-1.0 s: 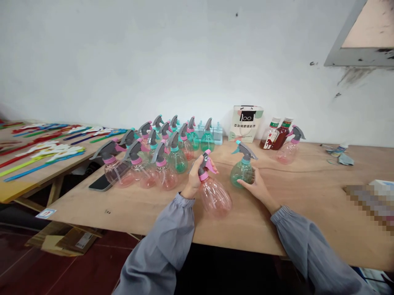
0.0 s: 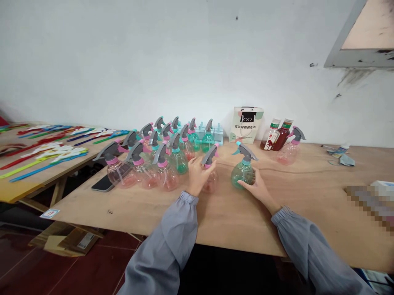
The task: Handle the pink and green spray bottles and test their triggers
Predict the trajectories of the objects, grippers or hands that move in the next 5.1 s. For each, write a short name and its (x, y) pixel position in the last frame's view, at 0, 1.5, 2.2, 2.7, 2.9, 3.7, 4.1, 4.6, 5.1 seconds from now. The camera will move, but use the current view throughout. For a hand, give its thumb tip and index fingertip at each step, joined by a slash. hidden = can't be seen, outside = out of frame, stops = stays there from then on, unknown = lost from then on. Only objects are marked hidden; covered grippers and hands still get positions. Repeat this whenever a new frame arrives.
pink spray bottle: (209, 173) (208, 142) stops
green spray bottle: (243, 171) (240, 172) (219, 181) (216, 182) (217, 184) (218, 189) (218, 187) (218, 192) (221, 190)
pink spray bottle: (289, 149) (289, 149) (289, 149) (284, 148) (267, 158) (248, 173) stops
left hand: (214, 160)/(210, 163) (220, 159)/(213, 149) (224, 170)/(221, 156) (222, 168)/(223, 158) (222, 165)/(222, 160) (214, 160)/(214, 161) (211, 159)/(212, 161) (215, 162)/(218, 163) (213, 161)/(215, 163)
right hand: (238, 181)/(247, 167) (235, 184)/(243, 168) (287, 147)/(305, 146) (274, 150)/(290, 149) (256, 164)/(268, 157) (241, 177)/(252, 164) stops

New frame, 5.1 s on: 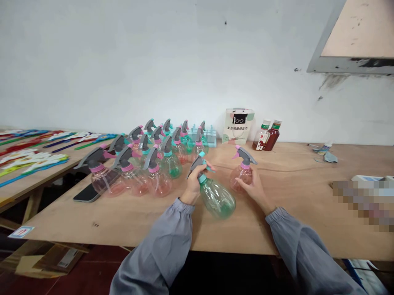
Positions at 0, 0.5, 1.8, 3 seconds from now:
green spray bottle: (215, 193) (193, 177) (194, 166) (195, 166)
pink spray bottle: (241, 174) (242, 174) (239, 175) (232, 180)
left hand: (206, 164)/(208, 166) (195, 156)/(195, 154) (199, 162)/(194, 158) (200, 163)/(195, 158)
right hand: (235, 178)/(244, 165) (236, 178)/(244, 166) (238, 157)/(236, 153) (236, 160)/(235, 156)

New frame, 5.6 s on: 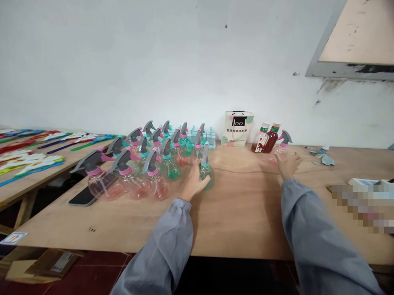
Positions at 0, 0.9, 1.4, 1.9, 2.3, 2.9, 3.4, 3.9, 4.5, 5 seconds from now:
pink spray bottle: (199, 148) (200, 150) (204, 170) (205, 176) stops
green spray bottle: hidden (236, 186) (238, 197) (235, 200) (234, 198) (238, 201) (241, 196) (297, 176) (298, 172) (296, 165)
right hand: (275, 151)/(289, 152) (230, 172)/(226, 161) (234, 175)/(229, 168) (236, 176)/(233, 169) (234, 176)/(232, 169) (239, 175)/(237, 169) (245, 170)/(243, 165) (297, 150)/(296, 152) (285, 173)/(304, 172) (293, 165)/(314, 165)

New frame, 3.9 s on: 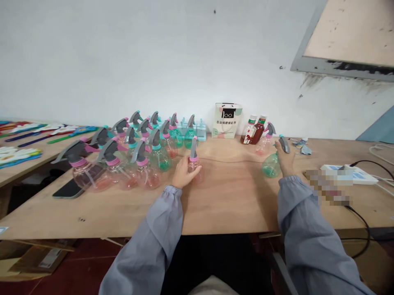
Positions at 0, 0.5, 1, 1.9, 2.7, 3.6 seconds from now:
pink spray bottle: (194, 165) (194, 165) (195, 165) (221, 169) (222, 172) (218, 167)
green spray bottle: (274, 161) (276, 159) (275, 153) stops
green spray bottle: (190, 134) (190, 134) (190, 134) (190, 135) (191, 161) (187, 168)
left hand: (199, 166)/(195, 159) (200, 167)/(195, 160) (201, 166)/(195, 159) (193, 144)/(189, 139) (197, 161)/(189, 153) (195, 173)/(185, 159)
right hand: (278, 140)/(277, 142) (268, 161)/(284, 160) (275, 154)/(293, 154) (218, 157)/(217, 146) (221, 153)/(217, 147) (217, 143)/(212, 139)

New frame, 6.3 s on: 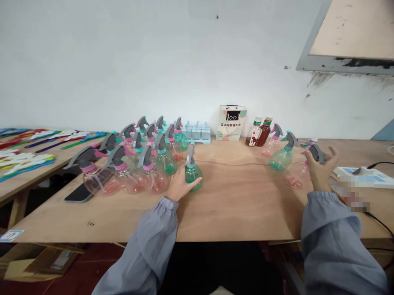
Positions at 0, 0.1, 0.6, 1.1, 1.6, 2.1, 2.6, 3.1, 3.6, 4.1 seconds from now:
green spray bottle: (193, 172) (193, 172) (192, 172) (194, 173) (210, 174) (213, 178) (212, 173) (214, 170) stops
pink spray bottle: (153, 175) (153, 175) (153, 175) (153, 175) (153, 175) (153, 175) (170, 170) (185, 170) stops
left hand: (199, 177)/(190, 162) (199, 178)/(190, 163) (199, 177)/(190, 162) (199, 177)/(191, 163) (219, 183)/(207, 167) (215, 180)/(204, 165) (176, 169)/(170, 166) (188, 167)/(185, 166) stops
right hand: (307, 152)/(329, 146) (317, 152)/(368, 149) unknown

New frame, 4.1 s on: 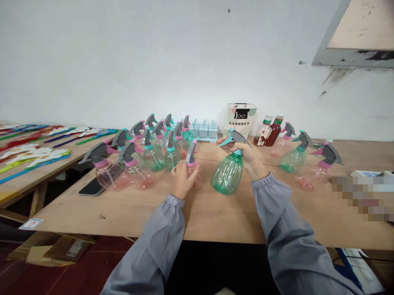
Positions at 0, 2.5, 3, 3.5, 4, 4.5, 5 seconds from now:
green spray bottle: (228, 168) hidden (263, 143) stops
pink spray bottle: (193, 170) (200, 169) (212, 171) (217, 173) (222, 177) (225, 178) (225, 182)
green spray bottle: (172, 155) (172, 155) (172, 155) (171, 155) (188, 158) stops
left hand: (196, 167)/(193, 165) (202, 173)/(201, 162) (220, 180)/(208, 166) (182, 160)/(164, 151) (195, 168)/(181, 154) stops

